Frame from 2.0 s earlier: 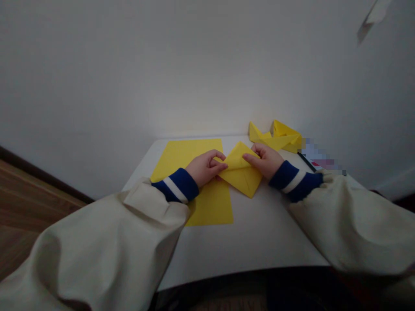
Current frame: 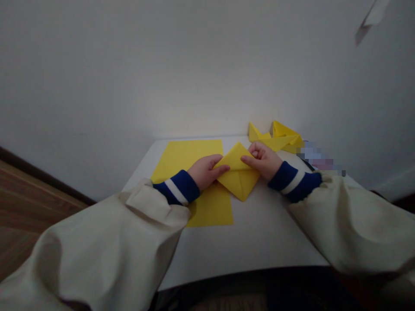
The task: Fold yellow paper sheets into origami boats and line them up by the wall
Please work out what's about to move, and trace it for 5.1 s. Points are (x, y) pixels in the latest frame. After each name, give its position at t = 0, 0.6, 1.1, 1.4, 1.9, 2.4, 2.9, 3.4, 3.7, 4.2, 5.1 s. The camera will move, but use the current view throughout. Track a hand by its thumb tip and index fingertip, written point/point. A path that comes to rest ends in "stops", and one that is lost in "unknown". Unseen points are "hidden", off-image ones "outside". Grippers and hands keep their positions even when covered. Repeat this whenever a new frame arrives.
partly folded yellow origami paper: (240, 171) (238, 176) (235, 176) (235, 179) (234, 176) (234, 174) (233, 172) (233, 172) (233, 172) (231, 170) (229, 176)
left hand: (231, 167)/(227, 172) (236, 175)/(232, 174) (234, 172)/(229, 172) (236, 177)/(228, 175) (233, 174)/(228, 169) (235, 174)/(226, 155) (235, 173)/(229, 159) (236, 173)/(229, 156) (233, 171)/(229, 157) (231, 162)/(228, 158) (220, 162)/(223, 152)
right hand: (240, 158)/(250, 155) (237, 163)/(246, 154) (234, 164)/(238, 163) (234, 166)/(237, 165) (235, 163)/(237, 152) (232, 175)/(234, 173) (231, 173)/(231, 169) (230, 174)/(227, 170) (232, 165)/(231, 166) (235, 161)/(240, 165) (239, 166)/(248, 171)

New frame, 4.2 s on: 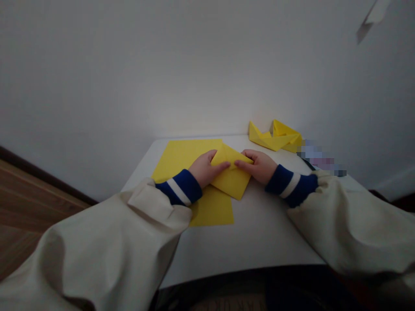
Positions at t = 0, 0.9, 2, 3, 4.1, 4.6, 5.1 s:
partly folded yellow origami paper: (231, 170) (229, 177) (233, 178) (230, 180) stops
left hand: (231, 163)/(227, 159) (219, 163)/(222, 153) (226, 173)/(224, 160) (224, 171)/(225, 160) (229, 175)/(225, 159) (220, 178)/(222, 162) (210, 181)/(216, 164)
right hand: (234, 162)/(240, 165) (239, 167)/(248, 171) (244, 173)/(247, 171) (237, 176)/(228, 175) (237, 180)/(231, 180) (242, 179)/(244, 183) (253, 176)/(255, 179)

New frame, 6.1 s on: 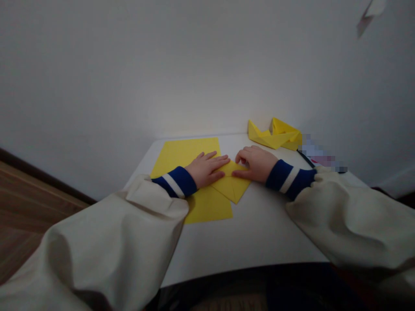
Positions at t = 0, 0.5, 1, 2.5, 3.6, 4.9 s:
partly folded yellow origami paper: (231, 177) (230, 179) (230, 177) (228, 164) (232, 152) (234, 175)
left hand: (224, 173)/(230, 161) (219, 177)/(226, 163) (221, 176)/(225, 153) (223, 163)/(219, 152) (211, 155)/(217, 156) (214, 160)/(217, 164)
right hand: (232, 174)/(238, 164) (243, 175)/(238, 167) (239, 172)/(240, 167) (233, 163)/(236, 163) unknown

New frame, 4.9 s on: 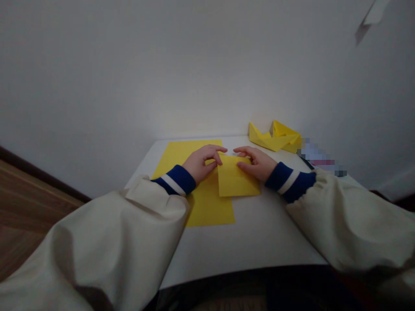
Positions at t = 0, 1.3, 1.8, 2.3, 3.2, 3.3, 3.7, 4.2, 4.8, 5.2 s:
partly folded yellow origami paper: (235, 176) (235, 174) (232, 168) (233, 168) (231, 166) (231, 165) (231, 166) stops
left hand: (216, 161)/(219, 166) (222, 177)/(223, 177) (221, 176)/(220, 175) (228, 173)/(218, 176) (226, 167)/(225, 156) (226, 167)/(225, 158) (225, 170)/(219, 164) (216, 176)/(202, 178) (210, 180)/(203, 177) (212, 177)/(203, 178)
right hand: (238, 164)/(233, 154) (240, 167)/(240, 165) (238, 182)/(235, 175) (237, 174)/(242, 176) (232, 166)/(240, 166) (230, 169)/(239, 166) (231, 170)/(240, 168) (235, 172)/(248, 174) stops

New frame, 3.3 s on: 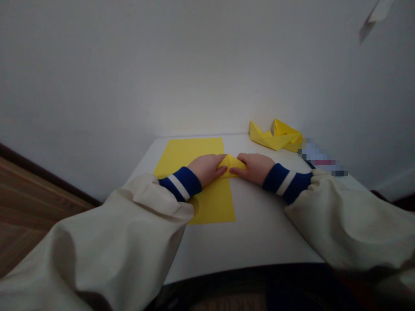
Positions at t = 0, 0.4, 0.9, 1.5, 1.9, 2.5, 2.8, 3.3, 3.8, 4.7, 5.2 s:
left hand: (226, 168)/(225, 158) (225, 170)/(220, 165) (216, 177)/(203, 178) (211, 180)/(203, 178) (212, 177)/(203, 178) (225, 170)/(224, 157) (225, 172)/(229, 156) (224, 174)/(229, 162) (223, 172)/(228, 165) (227, 172)/(231, 162) (233, 176)/(231, 162)
right hand: (230, 169)/(239, 166) (231, 171)/(240, 169) (235, 172)/(247, 175) (235, 172)/(247, 173) (236, 172)/(248, 173) (235, 171)/(248, 173) (238, 174)/(247, 177) (243, 176)/(255, 179) (244, 179)/(258, 180) (234, 176)/(232, 178) (234, 179)/(232, 182)

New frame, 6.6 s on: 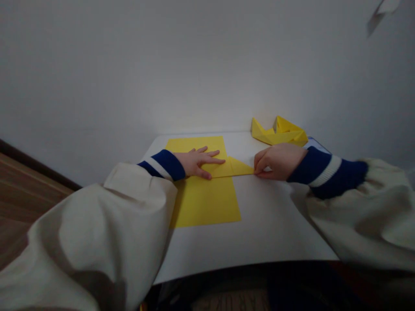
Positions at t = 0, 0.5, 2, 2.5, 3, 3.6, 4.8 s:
partly folded yellow origami paper: (232, 168) (235, 162) (238, 150) (238, 151) (238, 150) (238, 148) (238, 142)
left hand: (211, 178)/(223, 162) (226, 173)/(226, 159) (231, 156)/(228, 156) (230, 158)/(229, 155) (227, 153)/(226, 150) (224, 150)/(222, 147) (238, 162)/(240, 138)
right hand: (261, 173)/(260, 178) (251, 171)/(253, 169) (242, 156)/(241, 157) (243, 155)/(243, 157) (245, 153)/(251, 154) (247, 152)/(257, 151) (238, 155)/(234, 121)

